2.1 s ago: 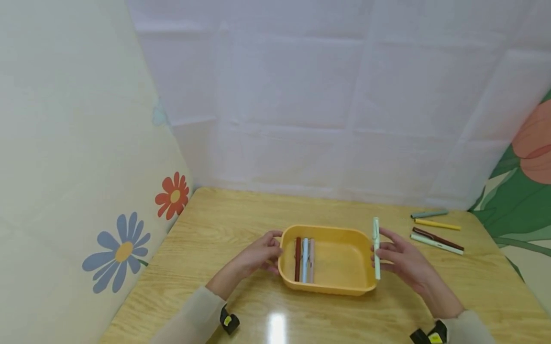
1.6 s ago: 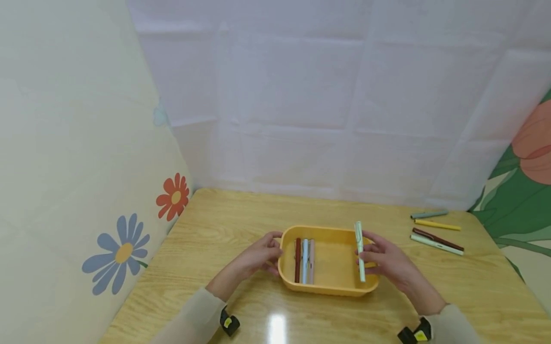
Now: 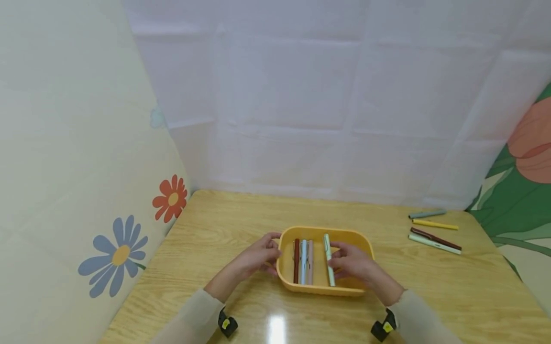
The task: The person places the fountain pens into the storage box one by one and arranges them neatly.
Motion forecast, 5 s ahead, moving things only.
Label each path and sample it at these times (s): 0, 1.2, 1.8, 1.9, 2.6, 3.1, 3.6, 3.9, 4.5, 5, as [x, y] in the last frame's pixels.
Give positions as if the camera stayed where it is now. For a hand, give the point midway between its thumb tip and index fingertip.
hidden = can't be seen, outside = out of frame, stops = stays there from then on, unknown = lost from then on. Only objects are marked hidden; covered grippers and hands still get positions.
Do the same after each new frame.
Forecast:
pale green fountain pen: [329, 260] [319, 263] stops
right hand: [310, 252] [300, 259] [301, 260] [301, 260] [321, 253] [343, 239] [365, 238] [379, 239] [394, 240] [403, 244]

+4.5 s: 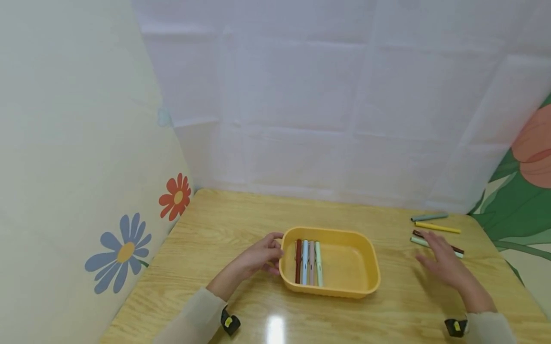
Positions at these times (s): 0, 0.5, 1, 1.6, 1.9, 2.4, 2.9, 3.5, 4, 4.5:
pale green fountain pen: [427, 244] [427, 244] [430, 246] [426, 251] [420, 254] [407, 252] [392, 249] [373, 252] [354, 257] [343, 258]
right hand: [396, 242] [405, 246] [409, 248] [414, 253] [408, 255] [389, 244] [374, 241] [354, 241] [337, 246] [325, 249]

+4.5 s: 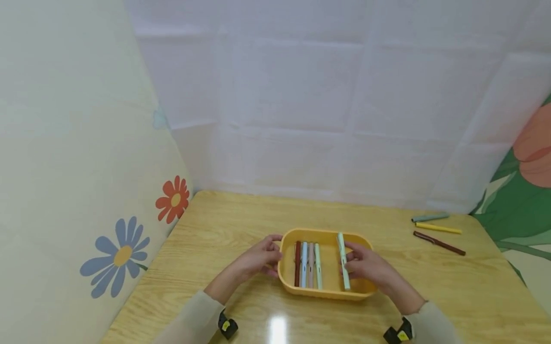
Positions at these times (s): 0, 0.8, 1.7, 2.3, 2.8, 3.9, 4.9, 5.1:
pale green fountain pen: [343, 261] [330, 266] stops
right hand: [324, 251] [311, 259] [308, 262] [308, 263] [333, 237] [400, 233] [411, 239] [412, 240]

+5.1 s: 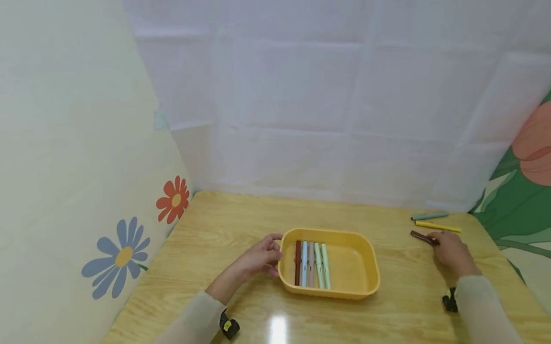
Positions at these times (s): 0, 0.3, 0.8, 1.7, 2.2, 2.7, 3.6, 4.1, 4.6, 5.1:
dark red fountain pen: [431, 242] [420, 237] [395, 236] [371, 249] [361, 255] [351, 258] [340, 263] [337, 265] [334, 265] [332, 266]
right hand: [411, 239] [398, 235] [373, 229] [348, 239] [338, 247] [328, 248] [318, 257] [314, 262] stops

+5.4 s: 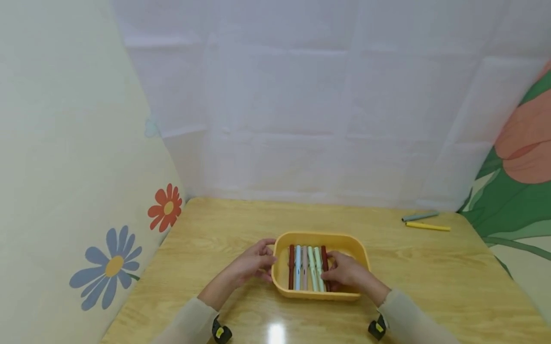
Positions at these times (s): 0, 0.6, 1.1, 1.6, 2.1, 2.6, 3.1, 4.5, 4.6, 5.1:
yellow fountain pen: [428, 226] [428, 226] [428, 226] [428, 226] [428, 226] [428, 226] [428, 226] [419, 232] [418, 233] [409, 234]
right hand: [305, 264] [307, 263] [307, 261] [320, 243] [352, 224] [377, 221] [392, 221] [401, 230] [400, 231] [389, 233]

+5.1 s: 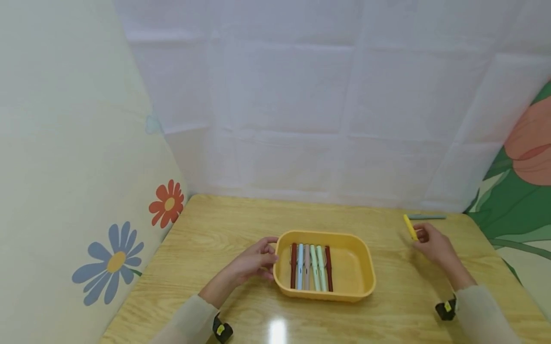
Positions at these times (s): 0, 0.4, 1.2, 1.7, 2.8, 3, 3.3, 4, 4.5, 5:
yellow fountain pen: [414, 235] [406, 245] [374, 256] [357, 258] [337, 266] stops
right hand: [393, 234] [382, 236] [354, 246] [338, 249] [318, 258] [319, 260] [317, 261] [316, 263] [318, 266] [328, 244]

